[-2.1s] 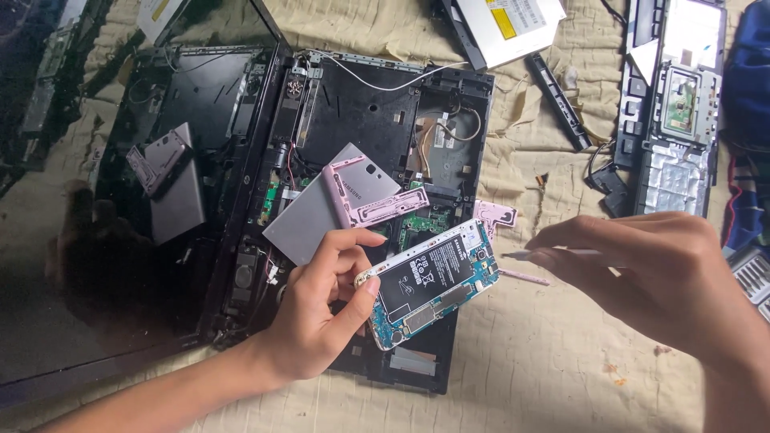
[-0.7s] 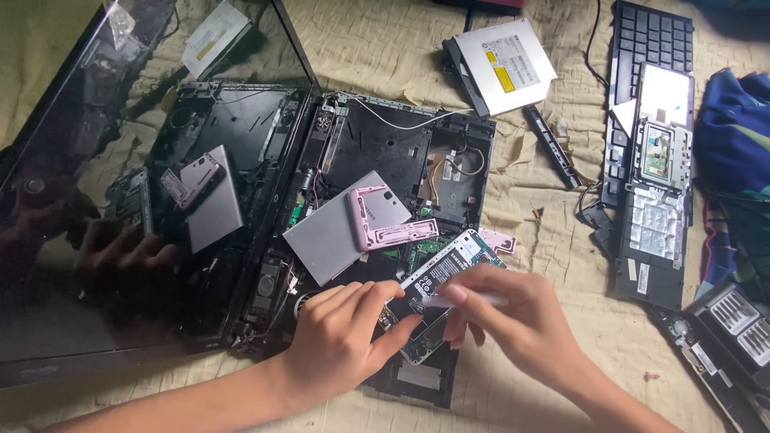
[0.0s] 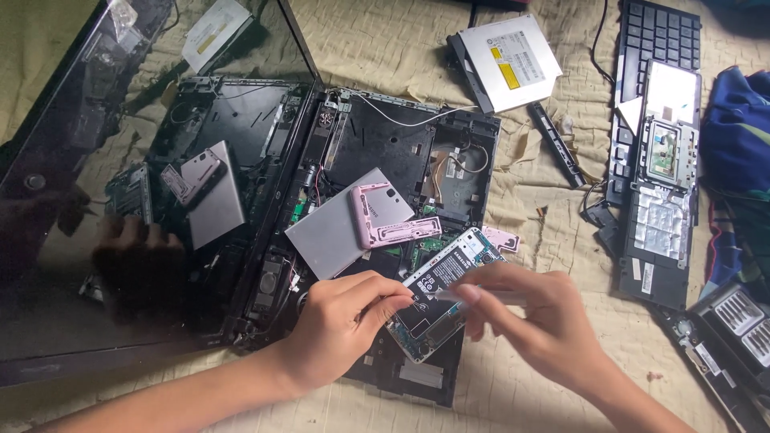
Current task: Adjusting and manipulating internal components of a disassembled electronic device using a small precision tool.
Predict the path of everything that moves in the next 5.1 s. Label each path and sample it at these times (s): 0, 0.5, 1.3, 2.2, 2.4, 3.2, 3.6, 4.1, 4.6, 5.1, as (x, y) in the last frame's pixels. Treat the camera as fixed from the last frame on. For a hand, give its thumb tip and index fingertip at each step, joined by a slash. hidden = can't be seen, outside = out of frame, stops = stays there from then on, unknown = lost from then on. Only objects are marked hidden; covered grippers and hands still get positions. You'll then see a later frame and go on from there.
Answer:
silver precision screwdriver: (479, 297) (466, 312) (455, 303) (449, 300) (449, 299) (450, 301) (450, 302) (449, 304) (448, 307) (444, 313)
left hand: (407, 302)/(403, 299) (383, 280)/(364, 313) (402, 292)/(402, 297) (399, 287)/(399, 292) (396, 283)/(395, 291) (397, 282)/(394, 289) (398, 284)/(395, 291) (399, 289)/(397, 291) (402, 294)/(401, 294) (404, 309)/(403, 310)
right hand: (465, 295)/(445, 295) (455, 313)/(441, 308) (441, 313)/(429, 292) (445, 307)/(426, 287) (450, 305)/(429, 288) (444, 302)/(422, 289) (443, 301)/(421, 289) (443, 301)/(421, 291) (440, 304)/(417, 294) (438, 313)/(416, 306)

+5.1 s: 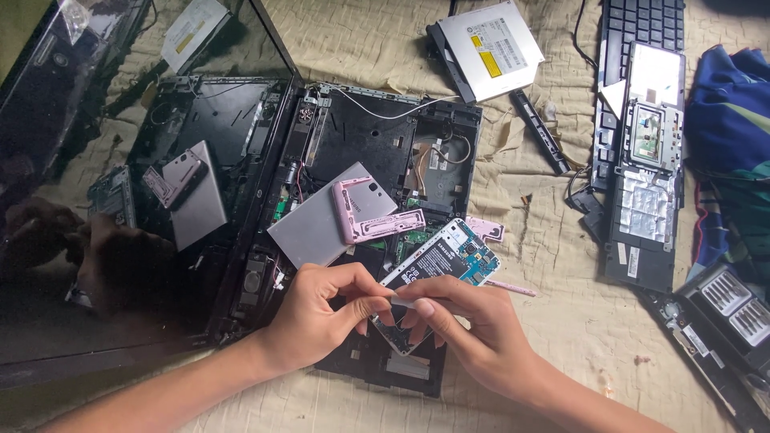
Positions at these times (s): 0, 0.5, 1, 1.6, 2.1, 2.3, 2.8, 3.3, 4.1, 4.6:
silver precision screwdriver: (428, 307) (431, 311) (460, 280) (541, 245) (526, 241) (523, 238) (519, 239) (503, 243) (500, 239) (495, 244)
left hand: (390, 303)/(389, 305) (392, 305)/(391, 306) (402, 319)/(397, 282) (392, 305)/(386, 315) (414, 338)/(426, 333) (410, 333)/(415, 334) (410, 330)/(415, 329) (407, 332)/(424, 318) stops
right hand: (422, 306)/(401, 301) (419, 311)/(396, 307) (446, 284)/(428, 275) (509, 263)/(528, 258) (504, 250)/(509, 251) (502, 248)/(507, 249) (498, 249)/(501, 247) (507, 242)/(500, 235) (501, 238)/(482, 225) (480, 246)/(478, 231)

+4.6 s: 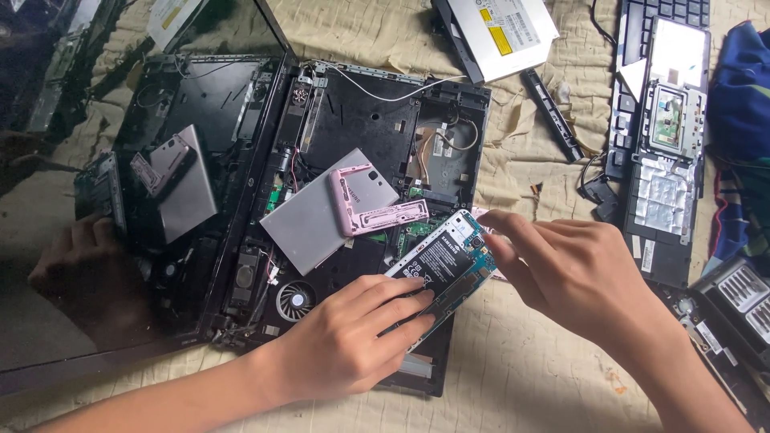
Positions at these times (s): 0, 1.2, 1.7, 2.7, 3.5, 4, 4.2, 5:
right hand: (489, 244)/(487, 228) (487, 256)/(481, 205) (491, 256)/(483, 218) (504, 253)/(497, 241) (512, 232)/(508, 227) (503, 252)/(504, 242) (501, 251)/(500, 238) (498, 259)/(510, 253)

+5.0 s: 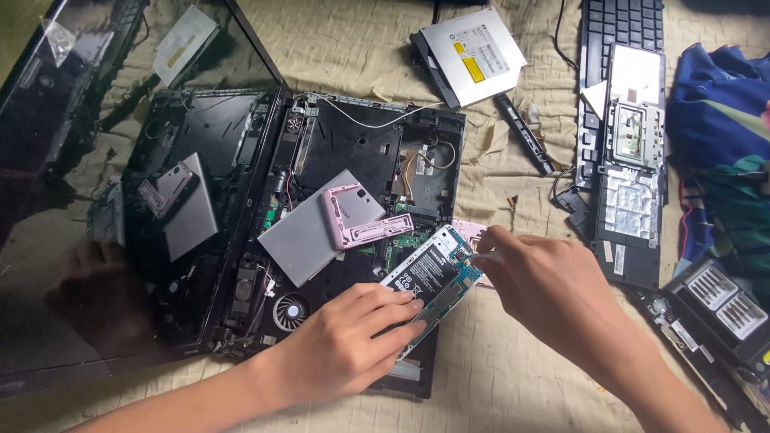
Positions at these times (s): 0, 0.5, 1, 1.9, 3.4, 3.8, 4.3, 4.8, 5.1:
silver precision screwdriver: (491, 256) (491, 253) (487, 255) (494, 252) (482, 253) (481, 247) stops
right hand: (477, 264)/(488, 258) (482, 253)/(485, 258) (483, 253)/(484, 254) (476, 254)/(472, 230) (479, 268)/(475, 248) (476, 257)/(480, 250) (474, 251)/(476, 241) (477, 248)/(478, 243) (477, 250)/(483, 245)

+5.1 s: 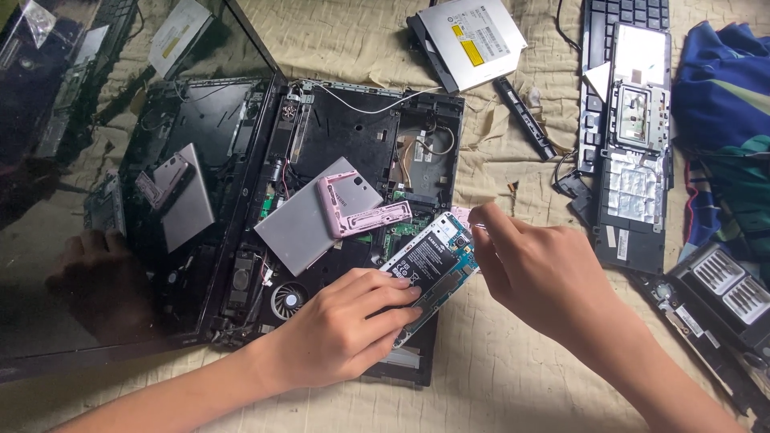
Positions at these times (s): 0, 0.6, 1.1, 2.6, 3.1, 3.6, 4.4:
opened Samsung smartphone: (421, 277) (421, 276) (424, 275) (420, 245) (409, 244) stops
silver precision screwdriver: (481, 230) (483, 230) (492, 227) (495, 210) (440, 271) (419, 288) (419, 288)
left hand: (402, 327)/(418, 311) (402, 325)/(418, 310) (402, 326)/(419, 310) (397, 301)/(408, 262) (365, 283)/(360, 297) (364, 264)/(381, 243) (369, 285)/(386, 269)
right hand: (479, 236)/(484, 231) (482, 237)/(486, 232) (484, 235)/(474, 221) (502, 211)/(481, 214) (427, 275)/(430, 271) (424, 296)/(426, 286) (421, 288)/(434, 291)

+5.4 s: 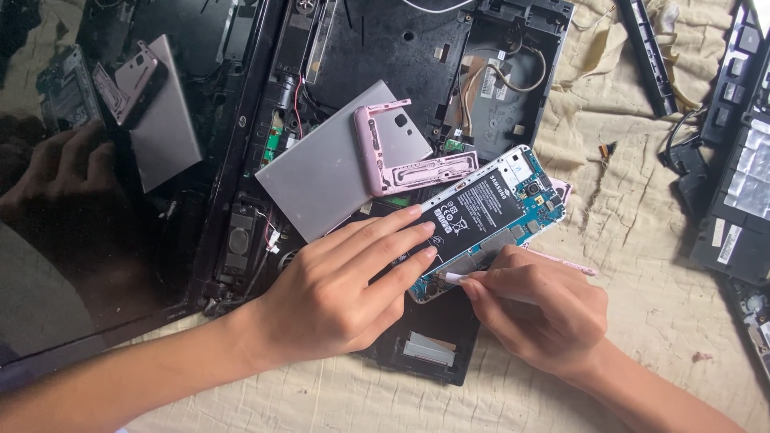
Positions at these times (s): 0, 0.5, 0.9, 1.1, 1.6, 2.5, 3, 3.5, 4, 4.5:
silver precision screwdriver: (464, 279) (465, 280) (463, 280) (464, 281) (466, 282) (466, 283) (468, 283) (468, 283) (471, 283) (488, 288)
left hand: (403, 272)/(429, 254) (405, 271)/(428, 252) (405, 269)/(428, 254) (405, 272)/(428, 254) (407, 281)/(427, 272) (415, 287)/(423, 284) stops

